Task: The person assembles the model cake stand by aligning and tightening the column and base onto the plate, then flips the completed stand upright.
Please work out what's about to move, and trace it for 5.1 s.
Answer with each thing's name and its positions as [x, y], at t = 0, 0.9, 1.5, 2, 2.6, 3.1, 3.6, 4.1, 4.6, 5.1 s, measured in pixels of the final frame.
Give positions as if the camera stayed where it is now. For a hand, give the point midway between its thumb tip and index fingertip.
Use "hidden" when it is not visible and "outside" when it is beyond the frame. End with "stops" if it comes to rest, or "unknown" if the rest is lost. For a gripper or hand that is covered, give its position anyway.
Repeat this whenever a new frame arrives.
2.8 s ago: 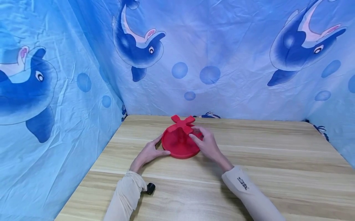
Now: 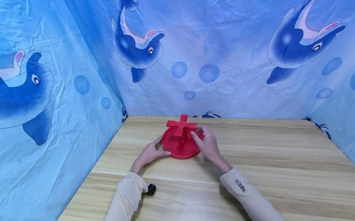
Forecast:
red round plate: [182, 144] [182, 144] [182, 144] [182, 144] [183, 143] [184, 143] [191, 138] [199, 131] [203, 133] [204, 137]
red cross-shaped base with column: [181, 125] [182, 125] [182, 125] [181, 125] [181, 125] [182, 125] [190, 116] [198, 112] hidden hidden
left hand: [164, 144] [164, 144] [164, 145] [163, 144] [163, 143] [164, 143] [169, 137] [177, 130] [179, 130] [180, 130]
right hand: [190, 131] [190, 131] [189, 132] [195, 137] [197, 142] [197, 142] [207, 136] [217, 128] [221, 127] [222, 129]

